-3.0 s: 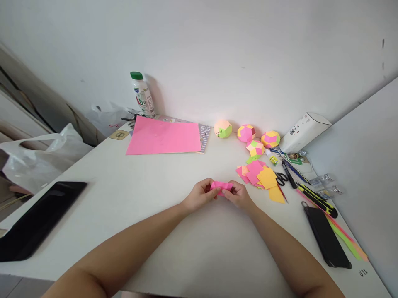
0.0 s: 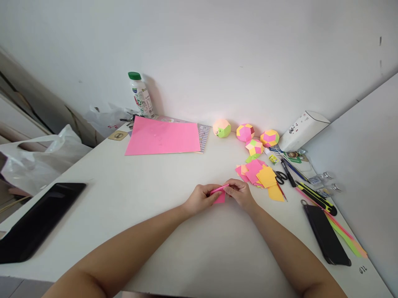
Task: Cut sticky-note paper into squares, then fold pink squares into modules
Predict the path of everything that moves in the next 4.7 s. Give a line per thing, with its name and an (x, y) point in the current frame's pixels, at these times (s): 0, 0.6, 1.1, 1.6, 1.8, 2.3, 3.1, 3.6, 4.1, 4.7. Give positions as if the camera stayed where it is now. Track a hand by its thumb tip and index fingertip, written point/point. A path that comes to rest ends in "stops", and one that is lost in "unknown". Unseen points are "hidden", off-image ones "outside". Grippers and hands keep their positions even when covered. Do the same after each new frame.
left hand: (222, 192)/(226, 193) (222, 193)/(224, 198) (220, 193)/(224, 197) (220, 191)/(224, 194) (221, 192)/(223, 194) (222, 190)/(222, 193) (221, 190)/(221, 195) (221, 190)/(221, 197) (217, 186)/(217, 194) (218, 191)/(214, 193)

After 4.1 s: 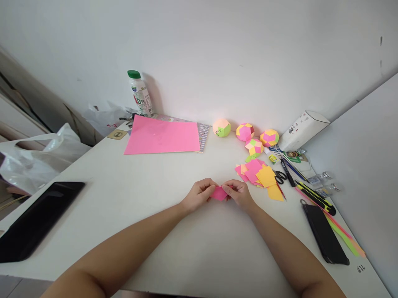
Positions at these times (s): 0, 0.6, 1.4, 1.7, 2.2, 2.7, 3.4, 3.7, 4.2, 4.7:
left hand: (217, 186)/(216, 193) (217, 190)/(213, 192) (218, 192)/(215, 194) (217, 191)/(215, 193) (216, 190)/(213, 192) (217, 189)/(214, 190) (218, 185)/(214, 189) (218, 185)/(215, 192) (222, 193)/(226, 187) (220, 193)/(218, 186)

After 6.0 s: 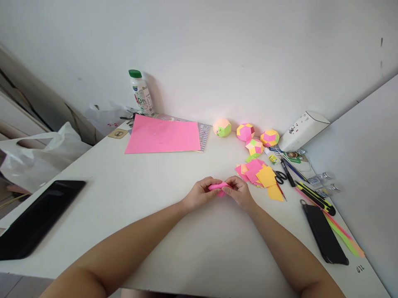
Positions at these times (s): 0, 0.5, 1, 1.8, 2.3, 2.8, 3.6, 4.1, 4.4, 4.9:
left hand: (221, 189)/(224, 186) (221, 189)/(225, 188) (221, 190)/(222, 195) (221, 188)/(219, 192) (222, 189)/(220, 187) (222, 188)/(219, 189) (215, 184)/(213, 185) (218, 187)/(217, 191) (216, 188)/(214, 190) (213, 184)/(211, 186)

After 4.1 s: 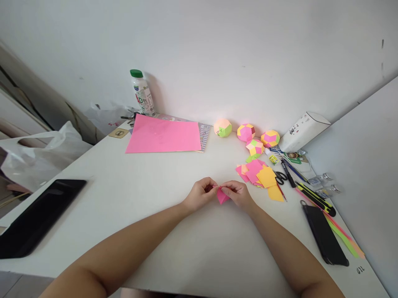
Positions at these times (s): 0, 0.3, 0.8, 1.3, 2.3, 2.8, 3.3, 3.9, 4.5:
small pink paper square: (221, 195) (221, 194) (221, 193) (221, 198) (221, 194) (222, 186) (220, 187) (220, 189) (219, 191)
left hand: (218, 188)/(217, 191) (217, 188)/(215, 190) (213, 184)/(212, 186) (220, 191)/(217, 194) (216, 188)/(214, 190) (214, 178)/(212, 180) (215, 177)/(213, 175) (220, 187)/(222, 182) (220, 188)/(221, 180)
right hand: (222, 189)/(219, 189) (222, 188)/(219, 188) (223, 187)/(221, 187) (223, 191)/(223, 194) (224, 187)/(226, 190) (228, 182)/(228, 185) (226, 185)/(223, 183) stops

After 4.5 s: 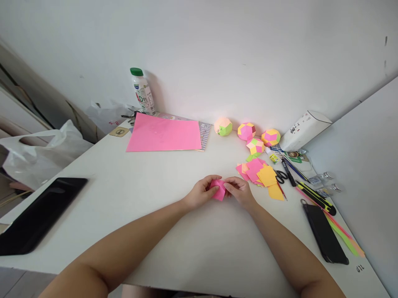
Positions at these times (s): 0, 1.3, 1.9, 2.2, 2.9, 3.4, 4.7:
left hand: (221, 187)/(221, 179) (221, 188)/(221, 180) (222, 188)/(221, 180) (221, 187)/(221, 180) (220, 186)/(222, 184) (220, 185)/(222, 187) (220, 186)/(219, 191)

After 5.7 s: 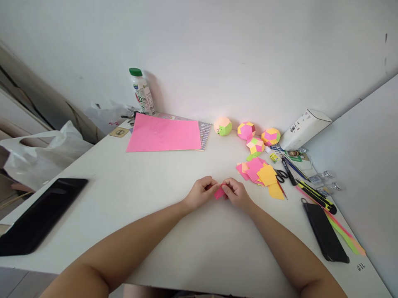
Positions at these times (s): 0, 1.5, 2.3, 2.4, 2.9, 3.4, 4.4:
small pink paper square: (220, 192) (219, 184) stops
left hand: (220, 185)/(217, 191) (218, 182)/(216, 179) stops
right hand: (222, 186)/(223, 189) (224, 184)/(224, 187) (225, 184)/(223, 178) (224, 185)/(223, 179) (223, 186)/(222, 181) (223, 186)/(222, 181) (222, 187)/(216, 182)

